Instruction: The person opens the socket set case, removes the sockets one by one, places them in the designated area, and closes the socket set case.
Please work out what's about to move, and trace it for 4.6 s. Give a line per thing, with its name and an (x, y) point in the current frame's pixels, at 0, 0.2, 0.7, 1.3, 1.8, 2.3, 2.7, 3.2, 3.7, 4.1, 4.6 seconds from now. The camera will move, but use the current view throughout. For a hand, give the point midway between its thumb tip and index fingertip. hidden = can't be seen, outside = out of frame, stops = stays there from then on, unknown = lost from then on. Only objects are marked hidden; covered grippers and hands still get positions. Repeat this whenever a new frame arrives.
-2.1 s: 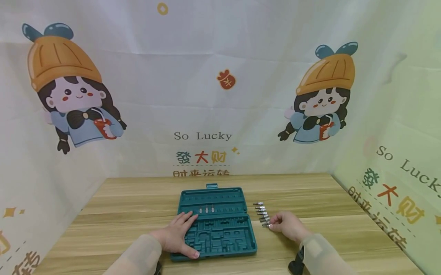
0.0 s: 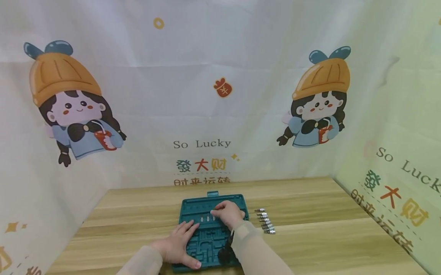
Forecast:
silver bit socket: (214, 218) (213, 217) (213, 218) (213, 218) (214, 217) (212, 214) (212, 213) (217, 208) (240, 208) (258, 213) (272, 230)
right hand: (209, 205) (208, 208) (208, 210) (209, 211) (209, 211) (208, 208) (207, 206) (212, 206) (233, 204) (251, 209) (264, 224)

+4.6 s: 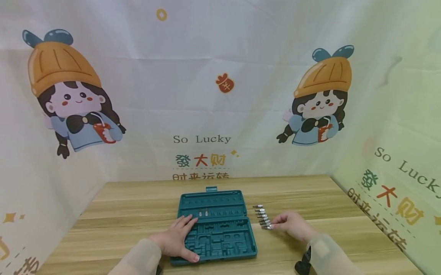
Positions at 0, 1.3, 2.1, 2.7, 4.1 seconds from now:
right hand: (262, 220) (259, 217) (207, 197) (202, 205) (202, 207)

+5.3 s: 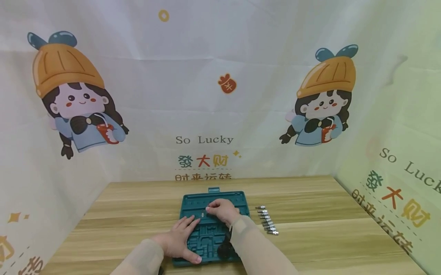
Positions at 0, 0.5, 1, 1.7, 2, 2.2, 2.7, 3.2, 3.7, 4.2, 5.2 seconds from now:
silver bit socket: (208, 208) (211, 202) (215, 201) (250, 206) (262, 213) (270, 223) (274, 236) stops
right hand: (203, 203) (206, 199) (211, 197) (244, 201) (255, 209) (261, 217) (266, 231) (267, 230) (251, 211) (211, 193) (199, 209)

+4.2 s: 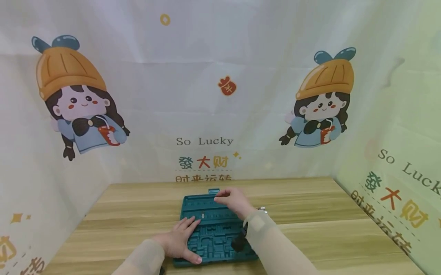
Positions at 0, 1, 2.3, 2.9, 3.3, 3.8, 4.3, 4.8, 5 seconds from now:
silver bit socket: (203, 215) (203, 216) (203, 215) (203, 213) (204, 209) (208, 204) (226, 199) (251, 208) (259, 215)
right hand: (211, 194) (200, 210) (200, 209) (199, 207) (200, 203) (203, 200) (221, 196) (245, 205) (252, 210)

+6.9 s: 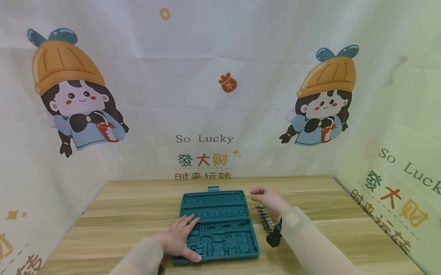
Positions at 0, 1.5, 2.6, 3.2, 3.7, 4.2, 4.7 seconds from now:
teal socket set case: (215, 227) (215, 222) (214, 221) (214, 222) (215, 234) (215, 240) (215, 239)
right hand: (243, 191) (234, 180) (236, 175) (239, 180) (243, 204) (245, 243) (217, 241)

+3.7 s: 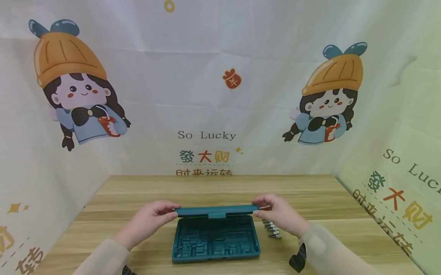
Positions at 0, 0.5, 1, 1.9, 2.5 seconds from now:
left hand: (179, 204) (183, 244) (212, 239) stops
right hand: (244, 202) (246, 241) (218, 238) (215, 239) (214, 238)

